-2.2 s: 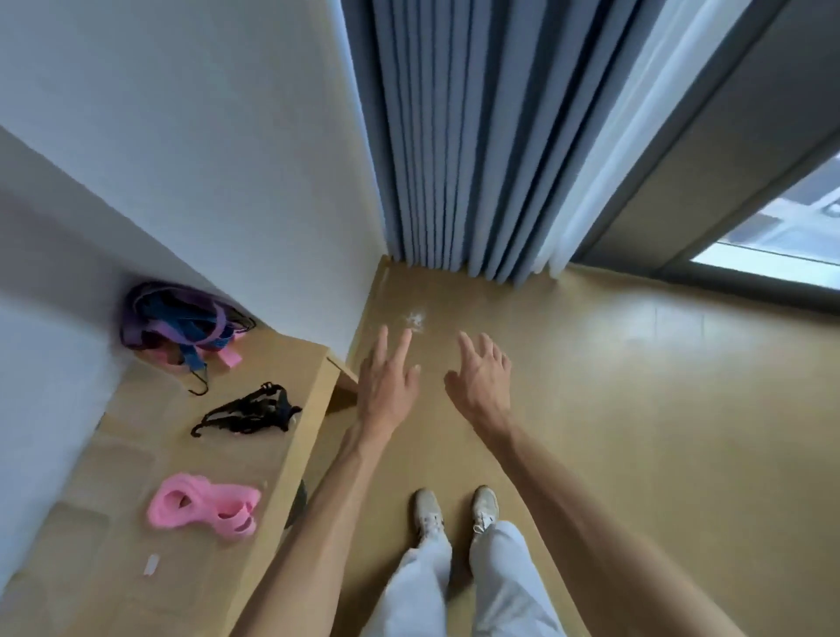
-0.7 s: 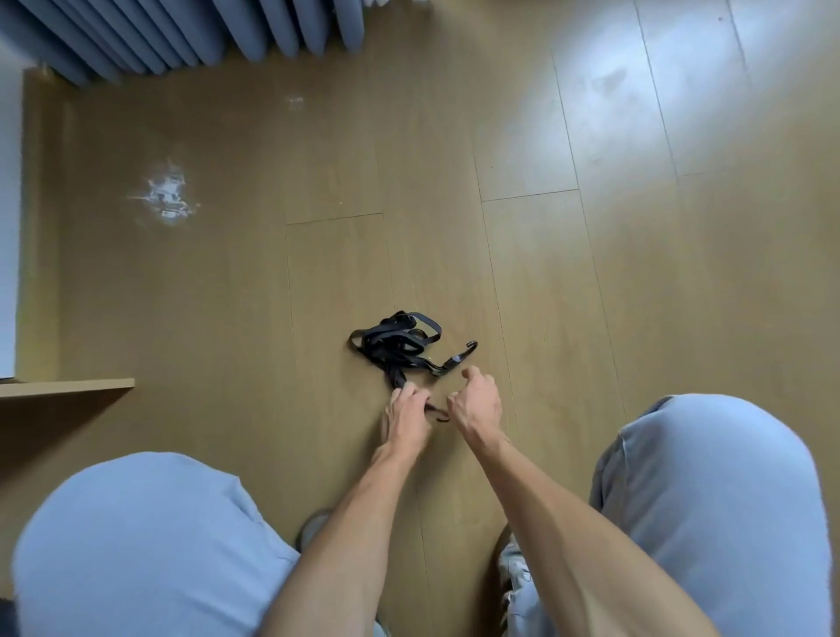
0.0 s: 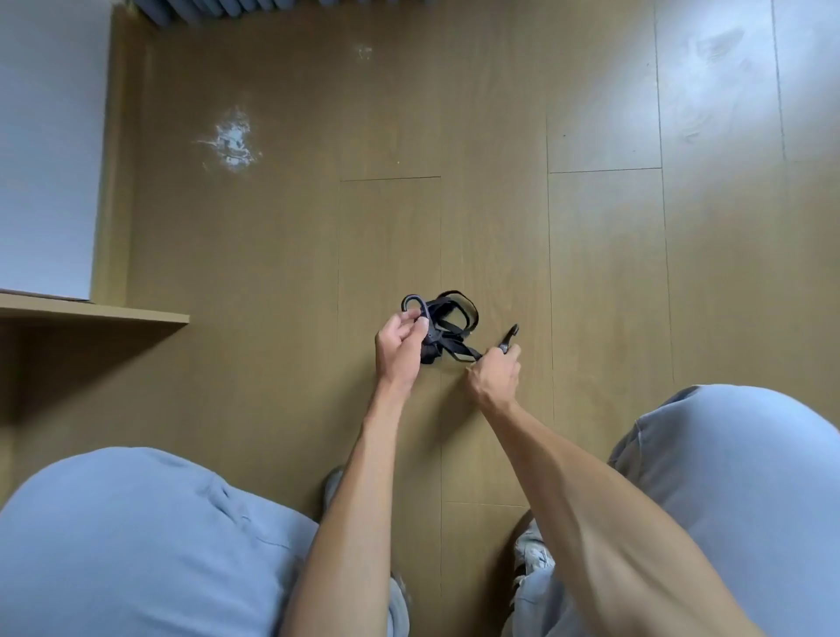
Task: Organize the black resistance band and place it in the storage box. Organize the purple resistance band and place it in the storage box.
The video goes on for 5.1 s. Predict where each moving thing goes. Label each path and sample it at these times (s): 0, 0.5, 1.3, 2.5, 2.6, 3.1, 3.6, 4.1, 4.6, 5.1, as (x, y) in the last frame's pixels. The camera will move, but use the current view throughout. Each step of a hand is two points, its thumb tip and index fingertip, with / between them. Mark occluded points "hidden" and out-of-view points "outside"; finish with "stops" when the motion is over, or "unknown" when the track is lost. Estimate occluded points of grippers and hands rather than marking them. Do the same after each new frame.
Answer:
black strap with hooks: (446, 331) (437, 303) (417, 250) (371, 217) (338, 189) hidden hidden hidden hidden hidden
left hand: (423, 323)/(423, 317) (398, 268)/(406, 273) (393, 219)/(387, 208) (313, 175)/(311, 156) (244, 123)/(240, 87) unknown
right hand: (491, 364)/(489, 361) (462, 308)/(466, 286) (413, 204)/(429, 212) (343, 227)/(337, 202) (326, 231)/(312, 198) unknown

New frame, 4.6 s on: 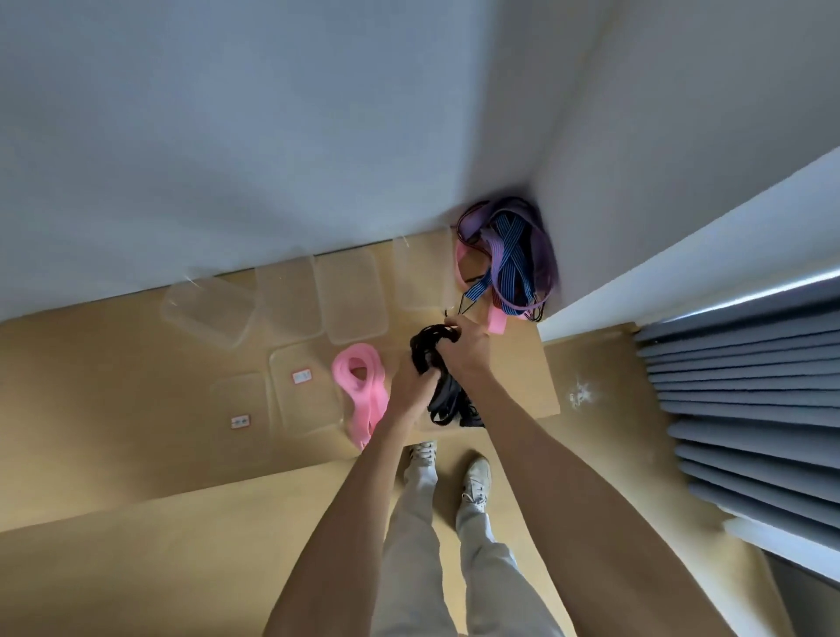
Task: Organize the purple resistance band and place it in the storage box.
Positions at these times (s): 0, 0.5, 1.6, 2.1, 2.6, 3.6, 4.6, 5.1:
black strap with hooks: (438, 370) (440, 376) (453, 383) stops
purple strap with hooks: (504, 252) (504, 252) (504, 252) (504, 252) (512, 222) (515, 141) (485, 154) (496, 117)
left hand: (433, 373)/(435, 376) (414, 343)/(417, 342) (489, 290)/(505, 284) (476, 291)/(491, 280) (508, 229)/(513, 177) (491, 112)/(515, 102) (513, 36)/outside (431, 150)/(446, 81)
right hand: (449, 345)/(446, 323) (453, 342)/(452, 317) (516, 313)/(520, 303) (500, 309)/(514, 306) (554, 192)/(557, 190) (620, 71)/(611, 43) (429, 193)/(424, 200) (434, 61)/(449, 136)

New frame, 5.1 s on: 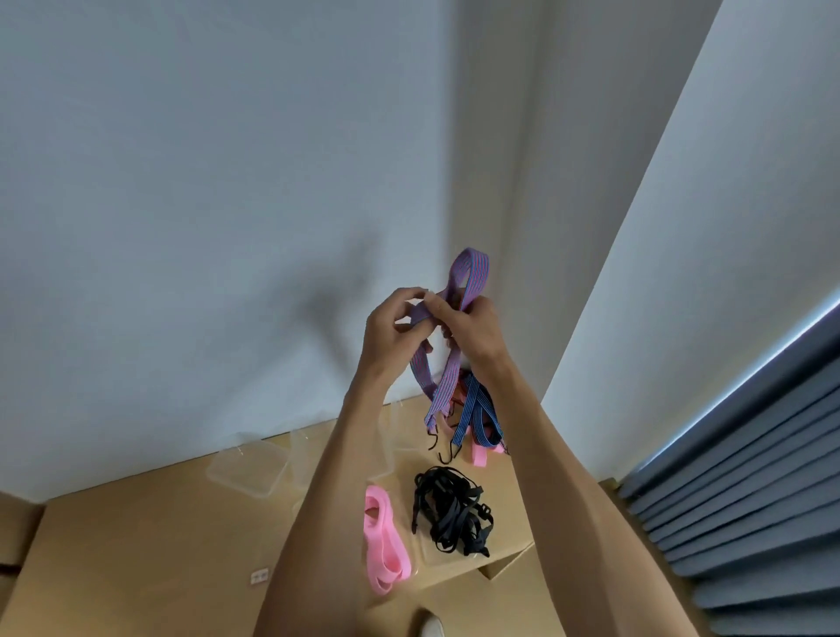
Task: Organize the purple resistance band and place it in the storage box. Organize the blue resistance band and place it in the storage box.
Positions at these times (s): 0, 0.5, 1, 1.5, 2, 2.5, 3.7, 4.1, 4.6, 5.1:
purple strap with hooks: (453, 315) (410, 354) (286, 426) (175, 458) (242, 497) (219, 520) (241, 547) (237, 557) (243, 553) (243, 553)
left hand: (428, 323)/(431, 301) (369, 343)/(384, 364) (252, 448)/(261, 451) (193, 526)/(195, 511) (152, 542)/(184, 512) (165, 497)/(174, 471) (207, 575)/(198, 590) (190, 564)/(196, 571) (268, 470)/(279, 453) (404, 433)/(413, 420)
right hand: (427, 296)/(434, 317) (423, 383)/(421, 370) (278, 430)/(279, 438) (80, 407)/(140, 457) (299, 542)/(311, 531) (157, 574)/(160, 536) (207, 582)/(220, 562) (215, 565)/(227, 545) (299, 479)/(313, 447) (449, 447)/(445, 414)

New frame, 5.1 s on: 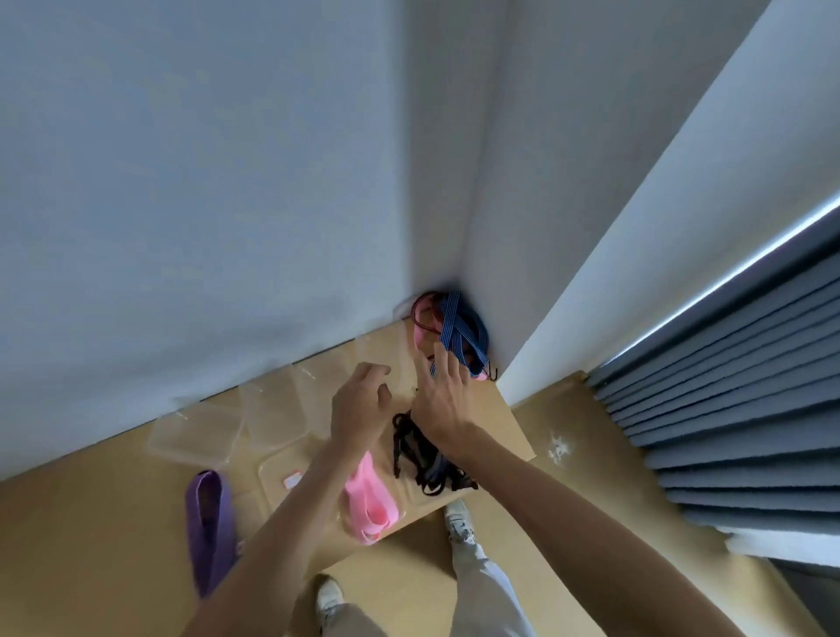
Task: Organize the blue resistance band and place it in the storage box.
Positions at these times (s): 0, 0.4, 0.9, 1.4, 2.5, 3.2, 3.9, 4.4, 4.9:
blue striped strap with hooks: (461, 332) (461, 332) (457, 324) (453, 330) (437, 228) (394, 238) (380, 269) (353, 300) (213, 464)
left hand: (378, 387)/(387, 370) (433, 350)/(439, 341) (453, 327)/(450, 317) (456, 313)/(451, 305) (453, 197)/(454, 185) (392, 203)/(400, 197) (359, 235)/(357, 237) (364, 329)/(356, 326) (180, 487)/(177, 469)
right hand: (433, 398)/(424, 359) (468, 358)/(470, 337) (468, 342)/(475, 320) (476, 327)/(473, 315) (422, 245)/(442, 197) (405, 241)/(407, 243) (375, 255)/(380, 259) (344, 291)/(350, 306) (168, 469)/(159, 439)

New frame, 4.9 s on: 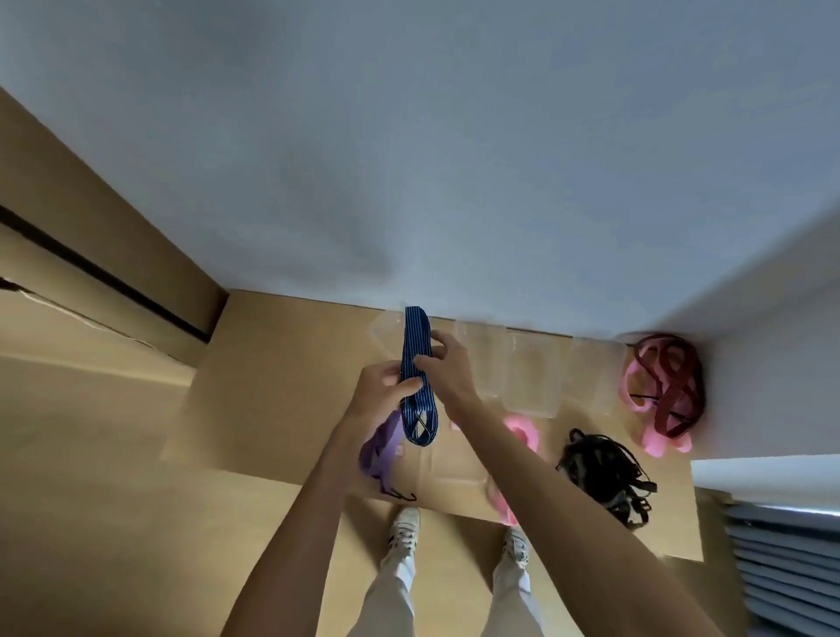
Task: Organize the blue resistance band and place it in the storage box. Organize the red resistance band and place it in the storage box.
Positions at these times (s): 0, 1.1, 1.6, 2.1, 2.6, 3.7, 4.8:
blue striped strap with hooks: (417, 376) (345, 407) stops
red striped strap with hooks: (672, 382) (672, 382) (672, 382) (672, 382) (670, 373) (666, 361) (723, 351)
left hand: (417, 386)/(422, 371) (471, 416)/(477, 394) (656, 413)/(659, 398) (667, 390)/(661, 392) (673, 360)/(667, 378) (668, 350)/(678, 352) (725, 360)/(735, 358)
right hand: (420, 368)/(419, 338) (519, 446)/(523, 415) (706, 447)/(701, 426) (693, 415)/(704, 398) (658, 379)/(704, 379) (651, 367)/(676, 377) (729, 370)/(725, 350)

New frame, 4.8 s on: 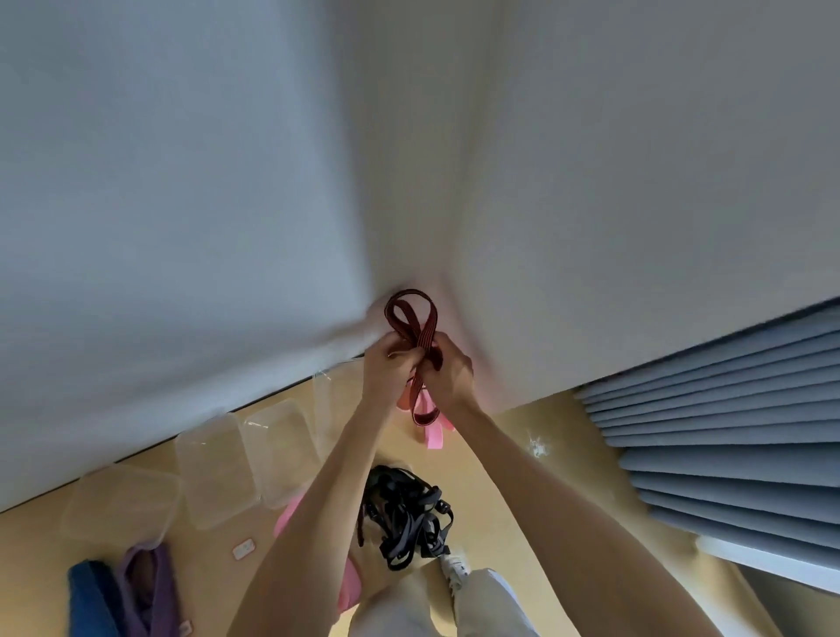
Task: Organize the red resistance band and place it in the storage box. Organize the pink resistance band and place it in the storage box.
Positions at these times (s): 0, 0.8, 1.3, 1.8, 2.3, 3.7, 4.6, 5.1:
red striped strap with hooks: (417, 344) outside outside outside outside outside stops
left hand: (418, 357)/(420, 354) (319, 506)/(328, 514) outside outside outside (121, 571)/(111, 562) (98, 608)/(113, 597) (117, 588)/(131, 559)
right hand: (429, 362)/(420, 341) (338, 535)/(328, 497) outside outside outside (185, 569)/(195, 527) outside (204, 592)/(205, 559)

